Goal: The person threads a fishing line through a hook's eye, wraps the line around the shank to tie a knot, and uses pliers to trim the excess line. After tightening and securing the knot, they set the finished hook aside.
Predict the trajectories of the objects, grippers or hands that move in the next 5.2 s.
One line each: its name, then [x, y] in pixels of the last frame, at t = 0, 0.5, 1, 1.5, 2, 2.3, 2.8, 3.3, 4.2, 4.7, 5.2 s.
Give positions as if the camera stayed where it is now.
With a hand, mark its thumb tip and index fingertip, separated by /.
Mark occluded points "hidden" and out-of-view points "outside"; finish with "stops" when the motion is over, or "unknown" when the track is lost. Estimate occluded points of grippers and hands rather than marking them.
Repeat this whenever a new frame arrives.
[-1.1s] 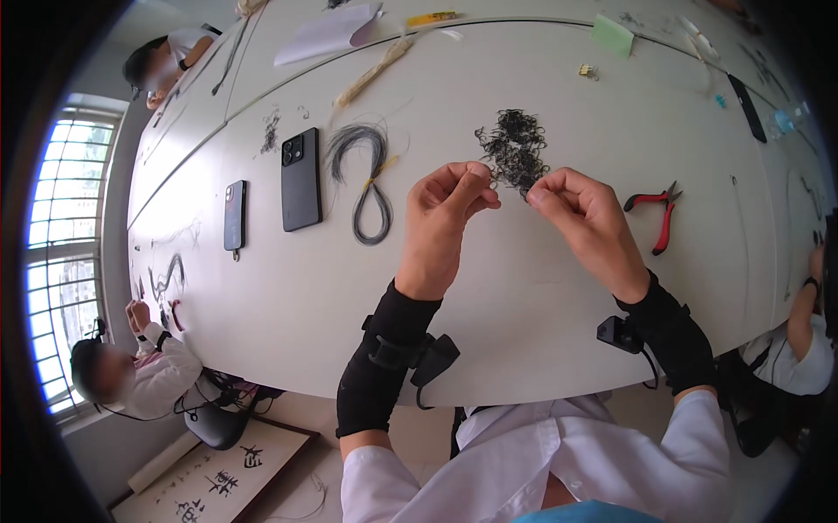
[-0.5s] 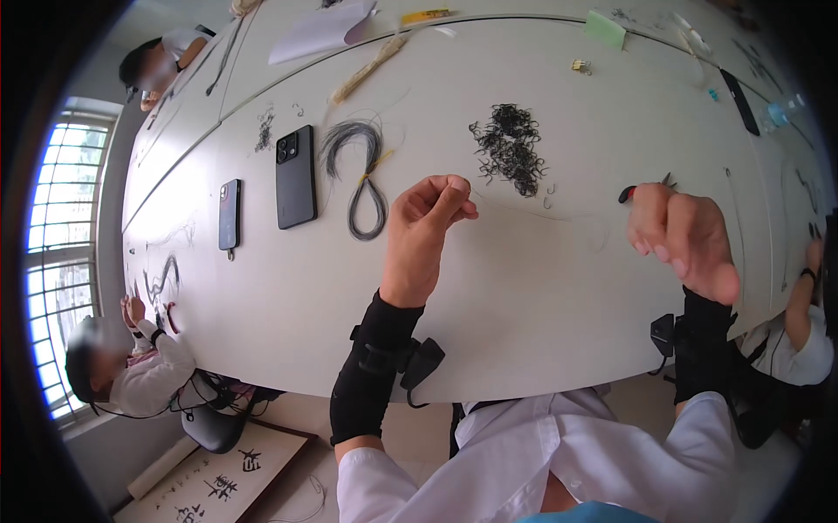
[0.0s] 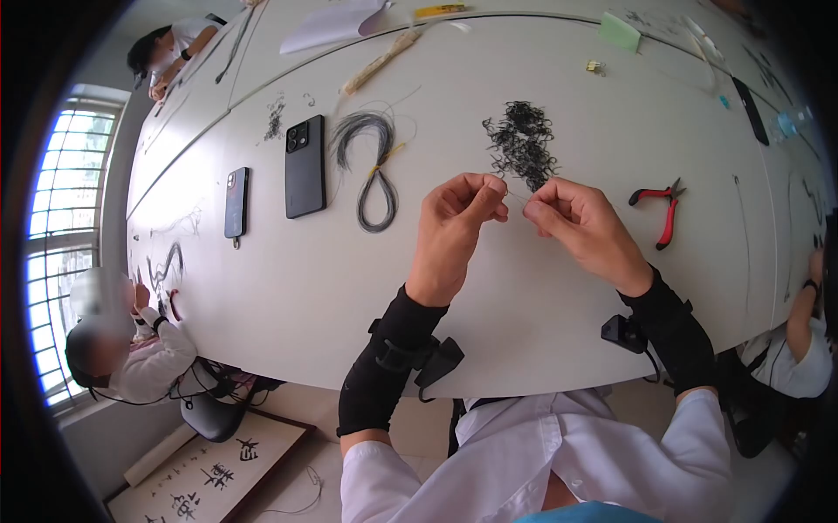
red-handled pliers: [665, 205] [665, 205] [665, 205] [665, 205] [665, 205] [665, 205] [665, 205] [665, 205] [667, 182] [608, 204] [558, 219]
thin fishing line: [519, 197] [547, 225] [520, 207] [539, 230] [527, 225] [528, 234] [546, 235] [538, 235] [560, 233] [545, 232] [538, 227]
small black fishing hook: [504, 183] [503, 181] [500, 180] [498, 181] [512, 194] [514, 197] [512, 196] [510, 192] [516, 200] [524, 206] [524, 205]
left hand: [496, 181]/[505, 195] [497, 185]/[500, 197] [503, 194]/[508, 202] [504, 196]/[507, 203] [507, 199]/[509, 207] [508, 199]/[510, 208] [509, 199]/[512, 207] [511, 197]/[511, 205] [513, 199]/[513, 210] [517, 201]/[520, 213] [517, 202]/[521, 212]
right hand: [530, 210]/[533, 218] [543, 113]/[537, 75] [529, 194]/[522, 185] [543, 161]/[534, 138] [528, 195]/[525, 189] [527, 194]/[530, 196] [562, 136]/[548, 127] [653, 187]/[669, 170] [672, 186]/[660, 193] [636, 188]/[613, 228] [561, 226]/[557, 223]

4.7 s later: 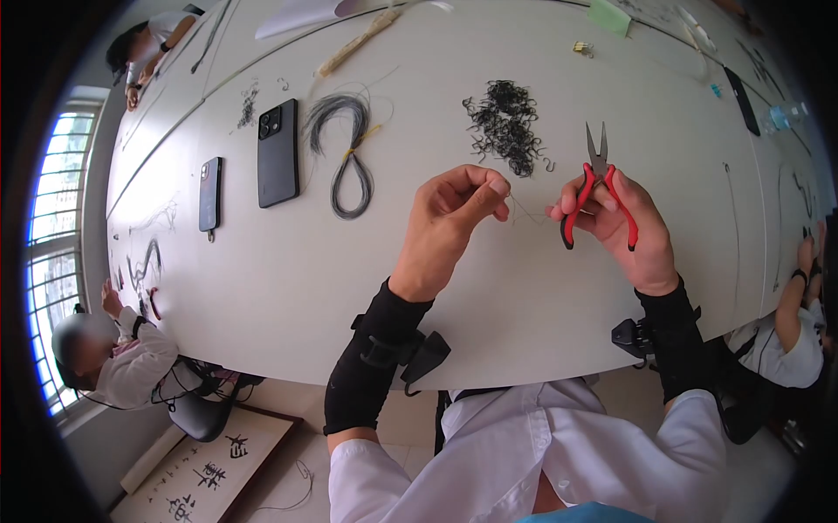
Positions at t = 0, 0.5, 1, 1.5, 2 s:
red-handled pliers: [598, 184] [543, 201] [541, 207] [685, 139] [759, 190]
thin fishing line: [530, 214] [522, 209] [523, 210] [584, 146] [615, 158]
small black fishing hook: [507, 187] [506, 186] [507, 186] [503, 188] [484, 165]
right hand: [629, 169]/[603, 211] [547, 209]/[542, 206] [537, 215]/[548, 214] [684, 145]/[672, 166] [761, 179]/[748, 189]

